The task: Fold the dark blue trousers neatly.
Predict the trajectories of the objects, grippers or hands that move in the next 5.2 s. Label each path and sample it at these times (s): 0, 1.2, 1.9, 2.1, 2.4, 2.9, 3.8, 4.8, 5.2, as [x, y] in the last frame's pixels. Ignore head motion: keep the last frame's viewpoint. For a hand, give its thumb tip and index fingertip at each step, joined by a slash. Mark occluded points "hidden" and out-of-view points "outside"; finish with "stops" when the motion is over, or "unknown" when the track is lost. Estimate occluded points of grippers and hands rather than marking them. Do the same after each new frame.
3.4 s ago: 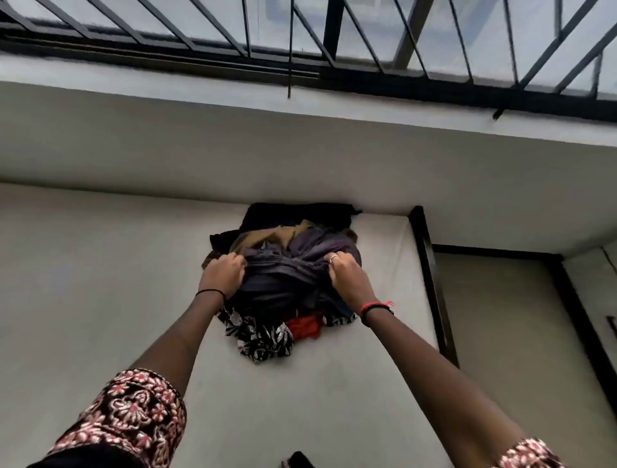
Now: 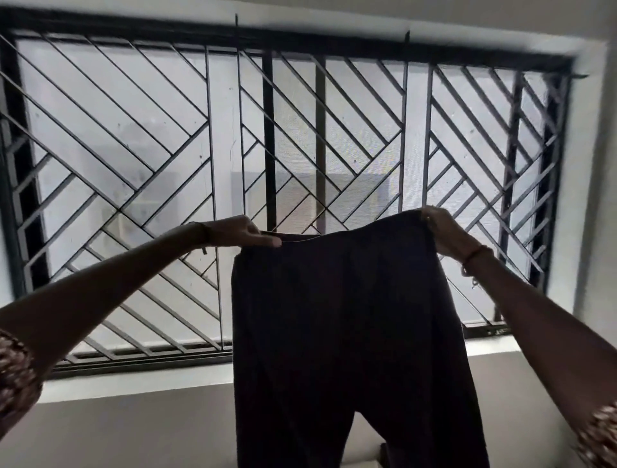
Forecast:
dark purplish-blue trousers: [352, 338] [336, 352] [351, 364] [346, 366] [341, 342] [339, 326] [343, 338] [338, 374] [341, 443]
left hand: [272, 251]/[255, 259] [281, 253]/[269, 259] [340, 239]/[345, 242] [341, 236]/[344, 231] [356, 217]/[348, 187] [361, 194]/[349, 193] [353, 193]/[340, 186] [288, 234]/[272, 223] [307, 330]/[316, 321]
right hand: [413, 218]/[407, 224] [392, 255]/[397, 265] [344, 230]/[356, 253] [339, 227]/[353, 239] [358, 201]/[358, 204] [359, 179]/[368, 180] [386, 347]/[388, 350] [395, 382]/[391, 378] [369, 396]/[364, 393]

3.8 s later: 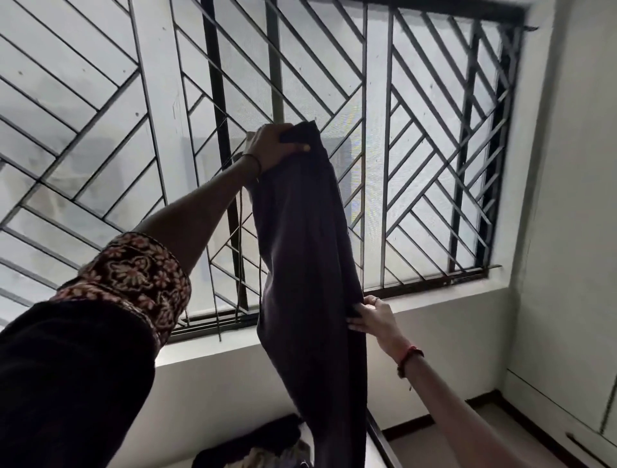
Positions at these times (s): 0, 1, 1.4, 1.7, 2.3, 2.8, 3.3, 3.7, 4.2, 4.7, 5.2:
dark purplish-blue trousers: [310, 299] [307, 335] [313, 399] [307, 433] [314, 465] [321, 437] [313, 386] [300, 367] outside outside outside
left hand: [313, 144]/[299, 138] [245, 195]/[226, 184] [273, 296]/[282, 285] [321, 359]/[333, 351] [330, 396]/[326, 387] [330, 377]/[323, 367] [332, 328]/[324, 319] [293, 300]/[288, 291] [266, 392]/[271, 382] [338, 423]/[348, 400] [340, 419]/[343, 409]
right hand: [353, 304]/[355, 307] [363, 336]/[359, 333] [338, 352]/[334, 350] [325, 364]/[322, 370] [329, 383]/[324, 386] [348, 405]/[343, 393] [352, 432]/[346, 423] [371, 451]/[373, 450] [367, 406]/[368, 423] [345, 411]/[347, 423] [364, 449]/[354, 436]

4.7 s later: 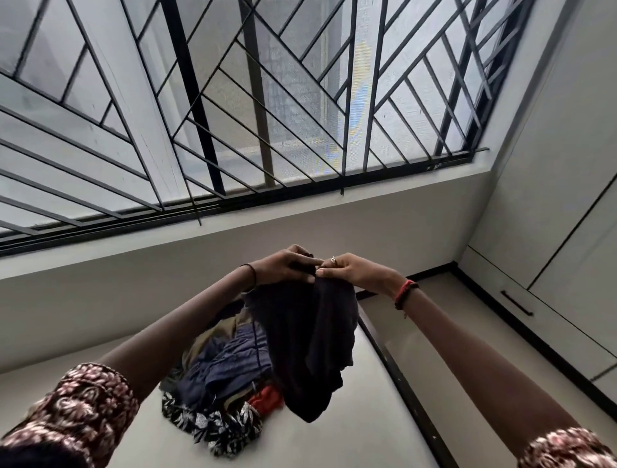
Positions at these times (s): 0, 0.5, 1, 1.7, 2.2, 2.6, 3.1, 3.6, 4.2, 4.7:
dark purplish-blue trousers: [307, 333] [304, 331] [288, 286] [308, 344] [318, 348] [305, 348] [300, 349] [302, 347] [298, 351] [302, 381]
left hand: [309, 283]/[320, 265] [311, 279]/[314, 272] [276, 226]/[279, 219] [253, 276]/[228, 270] [297, 296]/[298, 297] [282, 280]/[296, 289] [279, 287]/[292, 295] [280, 286]/[292, 298] [292, 277]/[277, 299] [303, 337]/[301, 322]
right hand: [316, 273]/[317, 283] [331, 301]/[323, 292] [351, 335]/[347, 330] [368, 266]/[369, 260] [315, 288]/[324, 278] [292, 297]/[290, 290] [313, 292]/[306, 292] [297, 287]/[291, 287] [317, 303]/[299, 279] [316, 360]/[312, 309]

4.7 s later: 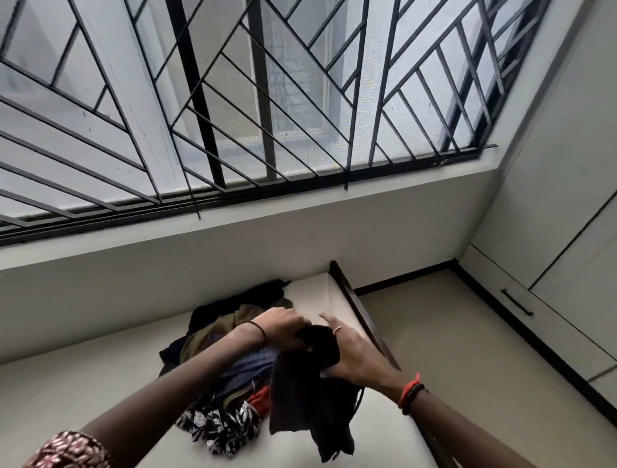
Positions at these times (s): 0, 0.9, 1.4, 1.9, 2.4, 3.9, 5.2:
dark purplish-blue trousers: [308, 391] [339, 327] [335, 426] stops
left hand: [309, 344]/[307, 328] [321, 343]/[326, 340] outside [312, 394]/[311, 397] [332, 360]/[333, 341] [323, 348]/[325, 345] [317, 352]/[317, 345]
right hand: [323, 369]/[319, 315] [363, 350]/[345, 336] outside [352, 392]/[351, 389] [338, 354]/[340, 345] [362, 344]/[348, 350] [349, 364]/[352, 348]

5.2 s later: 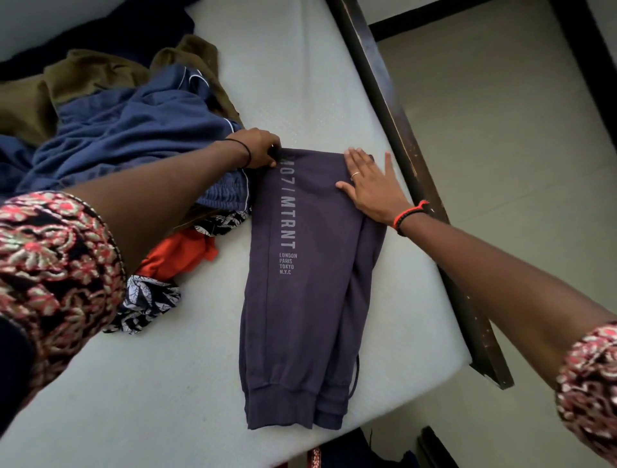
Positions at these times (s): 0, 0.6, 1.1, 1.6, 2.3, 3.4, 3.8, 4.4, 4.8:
dark purplish-blue trousers: [310, 285] [313, 276] [311, 292] [306, 322] [305, 324] [299, 317] [298, 316] [310, 260] [303, 314]
left hand: [275, 161]/[276, 146] [278, 158]/[275, 141] [256, 184]/[266, 171] [261, 297]/[275, 285] [282, 271]/[285, 244] [266, 263]/[263, 240] [267, 269]/[267, 233] [273, 211]/[275, 179] [223, 312]/[251, 291]
right hand: [340, 182]/[349, 150] [369, 183]/[361, 171] [386, 210]/[382, 195] [367, 313]/[351, 291] [304, 287]/[311, 261] [355, 245]/[370, 240] [325, 262]/[330, 231] [361, 233]/[367, 214] [369, 338]/[348, 300]

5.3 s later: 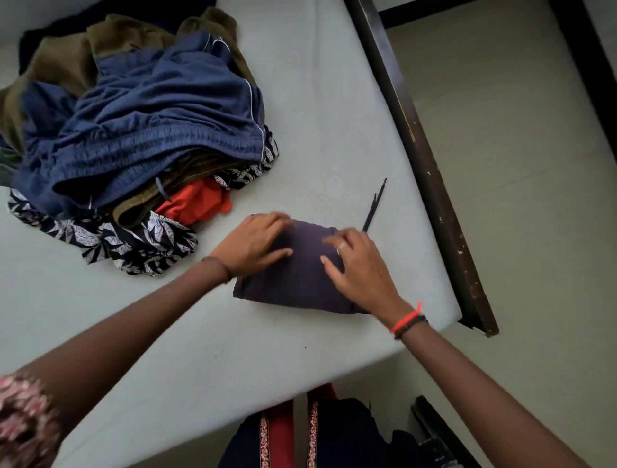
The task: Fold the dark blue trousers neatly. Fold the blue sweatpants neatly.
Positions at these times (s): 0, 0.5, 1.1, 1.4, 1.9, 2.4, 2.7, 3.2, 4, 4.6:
dark purplish-blue trousers: [304, 270] [305, 281] [309, 274] [310, 273] [309, 270] [306, 271] [305, 252] [335, 80] [325, 46] [320, 31]
left hand: [294, 251]/[290, 226] [288, 266]/[284, 243] [281, 231]/[270, 205] [266, 286]/[275, 302] [291, 275]/[285, 274] [291, 267]/[283, 268] [294, 256]/[283, 248] [320, 81]/[312, 72] [311, 45]/[283, 24] [106, 179]/[81, 144]
right hand: [323, 256]/[327, 239] [307, 276]/[313, 262] [331, 259]/[334, 253] [331, 219]/[357, 232] [359, 232]/[380, 223] [298, 249]/[311, 222] [307, 229]/[316, 206] [345, 56]/[359, 57] [351, 38]/[363, 41] [204, 157]/[203, 125]

